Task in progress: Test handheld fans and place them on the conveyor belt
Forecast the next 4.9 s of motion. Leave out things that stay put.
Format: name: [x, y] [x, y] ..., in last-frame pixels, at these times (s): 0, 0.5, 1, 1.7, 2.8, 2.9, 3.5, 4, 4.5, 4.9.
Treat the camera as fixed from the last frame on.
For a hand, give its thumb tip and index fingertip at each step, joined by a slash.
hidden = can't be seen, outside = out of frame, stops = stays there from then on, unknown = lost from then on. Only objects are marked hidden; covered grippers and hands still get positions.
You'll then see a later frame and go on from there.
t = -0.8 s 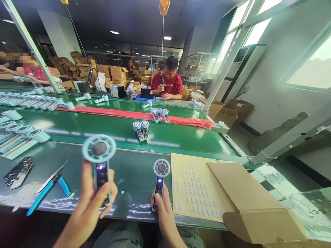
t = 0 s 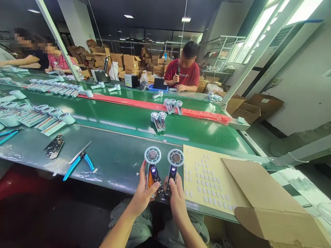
light blue handheld fan: [153, 170] [149, 169] [151, 169] [154, 172] [153, 177] [153, 176] [155, 174] [156, 177] [155, 167] [161, 135]
light blue handheld fan: [173, 170] [170, 171] [169, 167] [168, 165] [168, 165] [168, 165] [174, 172] [174, 181] [170, 168] [173, 138]
left hand: [159, 178]/[145, 161] [155, 177]/[142, 162] [150, 174]/[143, 162] [146, 176]/[143, 163] [148, 182]/[144, 168] [149, 181]/[148, 169] [151, 177]/[157, 182] [153, 180]/[156, 182] [154, 169]/[155, 170] [161, 132]/[161, 136]
right hand: [172, 179]/[170, 172] [170, 180]/[169, 172] [170, 177]/[174, 166] [155, 184]/[157, 190] [157, 181]/[152, 177] [164, 178]/[160, 173] [172, 180]/[175, 179] [177, 182]/[174, 183] [170, 170]/[167, 168] [171, 138]/[173, 136]

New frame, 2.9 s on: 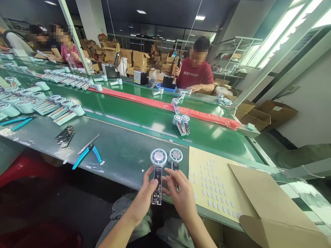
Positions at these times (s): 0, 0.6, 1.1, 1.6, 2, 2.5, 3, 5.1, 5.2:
light blue handheld fan: [158, 174] [159, 172] [161, 175] [160, 165] [166, 135] [167, 135] [168, 145] [183, 106] [183, 106]
light blue handheld fan: [175, 165] [181, 171] [180, 180] [176, 167] [180, 138] [182, 137] [180, 140] [188, 108] [188, 108]
light blue handheld fan: [179, 124] [179, 124] [179, 124] [179, 124] [179, 124] [179, 124] [179, 124] [198, 121] [196, 120]
light blue handheld fan: [186, 124] [186, 124] [186, 124] [186, 124] [186, 124] [186, 124] [186, 124] [208, 126] [207, 126]
left hand: [156, 178]/[155, 167] [157, 174]/[162, 179] [159, 177]/[162, 180] [161, 167]/[161, 167] [170, 131]/[168, 135] [170, 134]/[170, 136] [175, 142]/[171, 145] [163, 129]/[163, 134] [168, 132]/[169, 136]
right hand: [172, 177]/[167, 172] [178, 180]/[180, 179] [183, 182]/[179, 183] [177, 169]/[173, 167] [179, 138]/[181, 136] [183, 139]/[181, 137] [179, 147]/[181, 140] [207, 132]/[213, 130] [205, 133]/[212, 130]

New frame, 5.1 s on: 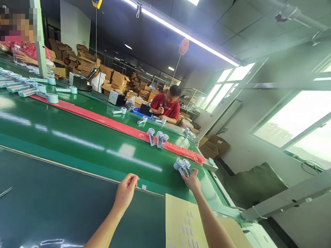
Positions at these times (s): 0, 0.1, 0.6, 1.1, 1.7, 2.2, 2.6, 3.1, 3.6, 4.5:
light blue handheld fan: [179, 167] [179, 168] outside outside outside outside outside outside outside outside
light blue handheld fan: [186, 168] [186, 169] outside outside outside outside outside outside outside outside
left hand: [138, 176]/[138, 181] [145, 180]/[145, 186] outside outside outside outside outside outside outside outside
right hand: [184, 173]/[189, 171] [183, 176]/[190, 173] outside outside outside outside outside outside outside outside

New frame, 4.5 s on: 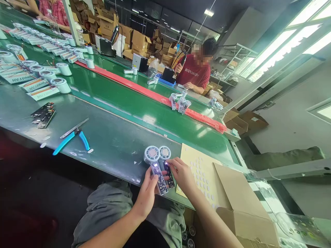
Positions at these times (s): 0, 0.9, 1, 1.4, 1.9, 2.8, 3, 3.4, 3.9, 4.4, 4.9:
light blue handheld fan: [156, 169] [156, 169] [157, 170] [152, 176] [144, 193] [171, 125] stops
light blue handheld fan: [167, 165] [166, 166] [167, 166] [167, 180] [167, 199] [182, 130] stops
left hand: [157, 173]/[157, 165] [157, 174]/[157, 166] [156, 173]/[157, 166] [152, 181]/[155, 175] [144, 196]/[147, 189] [172, 127]/[171, 127] [174, 128]/[173, 126] stops
right hand: [170, 164]/[165, 164] [170, 166]/[165, 165] [170, 168]/[168, 162] [166, 186]/[162, 181] [167, 205]/[162, 206] [182, 133]/[179, 133] stops

